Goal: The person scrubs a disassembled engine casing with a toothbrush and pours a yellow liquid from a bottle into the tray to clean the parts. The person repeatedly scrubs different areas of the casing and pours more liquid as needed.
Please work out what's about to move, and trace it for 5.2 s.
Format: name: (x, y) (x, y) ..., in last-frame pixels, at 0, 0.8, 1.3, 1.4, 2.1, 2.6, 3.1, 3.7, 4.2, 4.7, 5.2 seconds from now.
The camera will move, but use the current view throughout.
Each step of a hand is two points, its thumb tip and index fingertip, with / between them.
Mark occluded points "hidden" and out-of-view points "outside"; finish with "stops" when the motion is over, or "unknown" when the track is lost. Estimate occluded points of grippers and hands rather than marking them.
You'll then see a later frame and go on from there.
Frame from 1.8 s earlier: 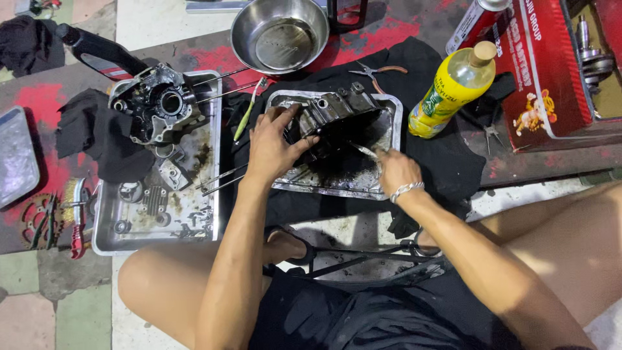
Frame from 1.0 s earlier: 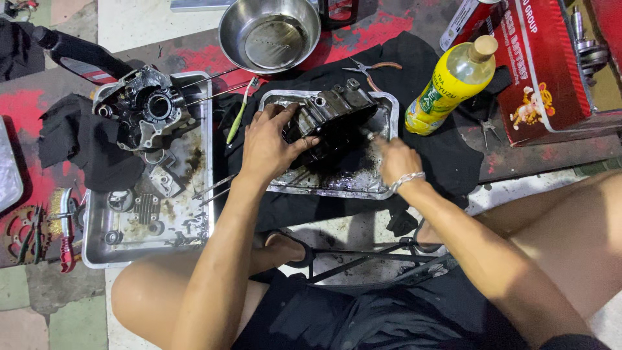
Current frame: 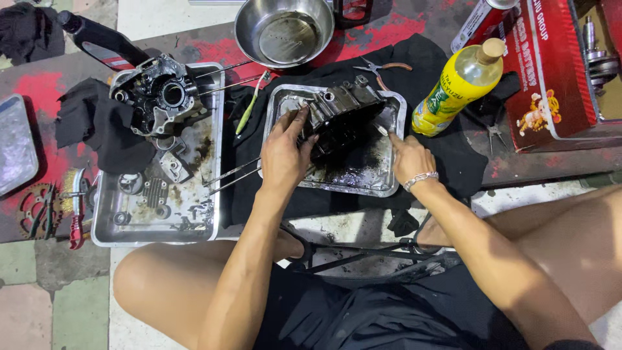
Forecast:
white toothbrush: (383, 131) (380, 135) (380, 133) (364, 143) (362, 152) (354, 149) (353, 169) (355, 168) (353, 161) (358, 142) (354, 146)
right hand: (394, 154)/(384, 140) (393, 159)/(383, 140) (394, 156)/(384, 134) (386, 164)/(376, 141) (385, 178)/(372, 151) (369, 176)/(361, 153) (363, 178)/(357, 168) (365, 173)/(354, 169) (363, 171)/(353, 162) (376, 168)/(366, 145) (373, 176)/(362, 149)

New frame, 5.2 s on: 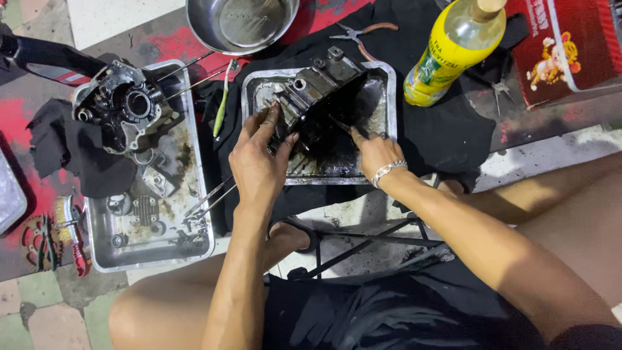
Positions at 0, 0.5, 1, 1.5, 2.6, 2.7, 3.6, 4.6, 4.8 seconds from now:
white toothbrush: (343, 126) (352, 132) (336, 144) (345, 147) (350, 133) (347, 124) (362, 113) (367, 115) (365, 119)
right hand: (369, 157)/(353, 129) (380, 153)/(362, 127) (348, 155)/(341, 147) (356, 159)/(345, 152) (375, 158)/(358, 132) (377, 147)/(357, 123) (383, 137)/(366, 116) (394, 137)/(376, 113) (396, 139)/(377, 116)

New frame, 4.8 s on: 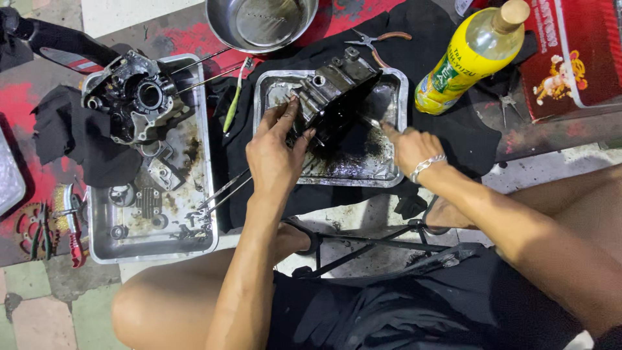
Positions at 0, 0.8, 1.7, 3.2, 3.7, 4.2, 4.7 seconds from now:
white toothbrush: (373, 122) (386, 96) (392, 94) (366, 127) (357, 140) (364, 147) (365, 138)
right hand: (402, 144)/(385, 120) (411, 128)/(395, 100) (426, 122)/(405, 98) (384, 147)/(377, 129) (368, 150)/(364, 140) (373, 156)/(363, 146) (378, 150)/(367, 140)

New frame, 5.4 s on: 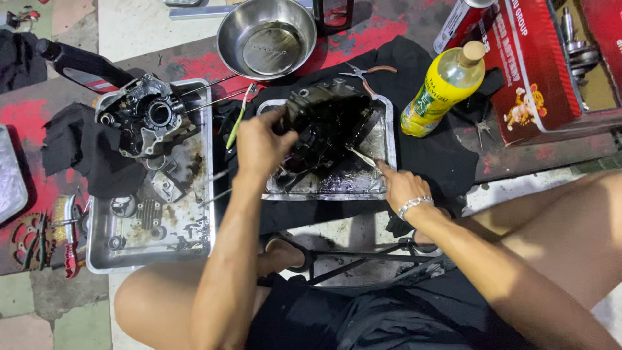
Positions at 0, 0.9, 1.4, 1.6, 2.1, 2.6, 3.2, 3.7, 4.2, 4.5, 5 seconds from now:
dark greasy engine casing: (324, 131) (306, 120) (309, 120) (309, 119) (312, 118) (310, 118) (311, 119) (313, 118) (314, 119) (316, 120) (321, 121)
white toothbrush: (365, 158) (359, 124) (365, 109) (364, 108) (369, 104) (371, 98) (379, 100) (372, 98) (377, 104) (374, 105) (386, 111)
left hand: (294, 134)/(283, 108) (266, 124)/(261, 100) (270, 122)/(264, 97) (270, 124)/(265, 97) (275, 125)/(270, 99) (279, 127)/(273, 100) (276, 129)/(270, 104) (285, 131)/(280, 110) (286, 130)/(278, 109) (287, 133)/(280, 106) (289, 131)/(282, 112)
right hand: (388, 178)/(378, 160) (385, 134)/(369, 121) (391, 120)/(377, 108) (396, 121)/(380, 105) (397, 124)/(382, 103) (402, 123)/(387, 98) (411, 118)/(392, 98) (399, 117)/(388, 100) (398, 115)/(391, 106) (395, 116)/(389, 107) (409, 122)/(401, 113)

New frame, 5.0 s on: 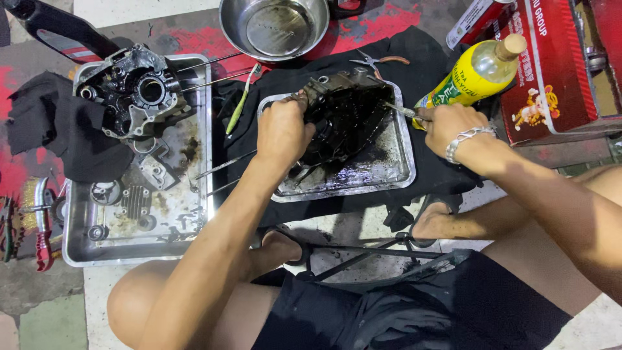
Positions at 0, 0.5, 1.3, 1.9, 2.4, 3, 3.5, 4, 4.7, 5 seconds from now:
dark greasy engine casing: (342, 119) (341, 118) (348, 117) (353, 117) (326, 137) (305, 129) (304, 130) (342, 126) (348, 124) (349, 123)
white toothbrush: (403, 112) (397, 103) (399, 110) (410, 116) (373, 155) (373, 152) (373, 153) (383, 156) (380, 171) (372, 168)
left hand: (307, 127)/(301, 106) (305, 126)/(299, 106) (310, 127)/(308, 100) (318, 124)/(313, 106) (331, 101)/(324, 91) (267, 145)/(238, 151) (265, 141)/(246, 137) (319, 133)/(280, 109) (326, 142)/(290, 99) (326, 141)/(292, 98)
right hand: (428, 125)/(417, 115) (431, 126)/(413, 102) (418, 127)/(409, 114) (435, 136)/(424, 123) (397, 173)/(383, 154) (397, 171)/(386, 153) (395, 174)/(386, 157) (401, 177)/(393, 163) (394, 184)/(389, 174) (385, 185)/(381, 174)

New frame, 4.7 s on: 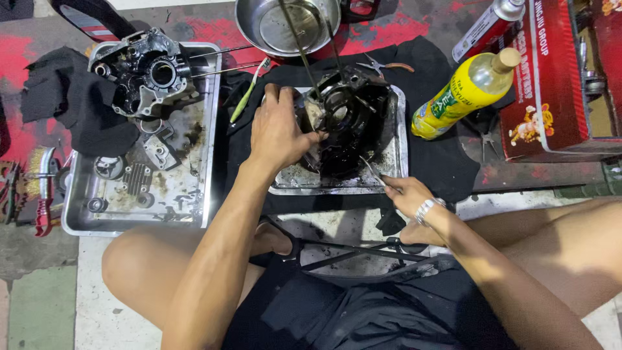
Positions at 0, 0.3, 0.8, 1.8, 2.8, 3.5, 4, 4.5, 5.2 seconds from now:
dark greasy engine casing: (344, 123) (345, 122) (344, 120) (348, 114) (355, 114) (353, 112) (341, 114) (339, 116) (326, 120)
white toothbrush: (376, 175) (368, 171) (379, 165) (388, 153) (381, 159) (382, 146) (381, 141) (383, 136) (367, 134)
left hand: (322, 139)/(291, 94) (322, 137)/(292, 93) (320, 132)/(290, 91) (331, 123)/(305, 84) (339, 123)/(311, 80) (339, 120)/(312, 79) (324, 116)/(285, 100) (315, 115)/(274, 108) (309, 111)/(281, 82)
right hand: (388, 188)/(385, 179) (379, 189)/(377, 178) (401, 187)/(393, 169) (420, 179)/(401, 151) (397, 179)/(390, 161) (399, 168)/(393, 151) (402, 168)/(396, 147) (404, 160)/(395, 140) (400, 142)/(379, 128)

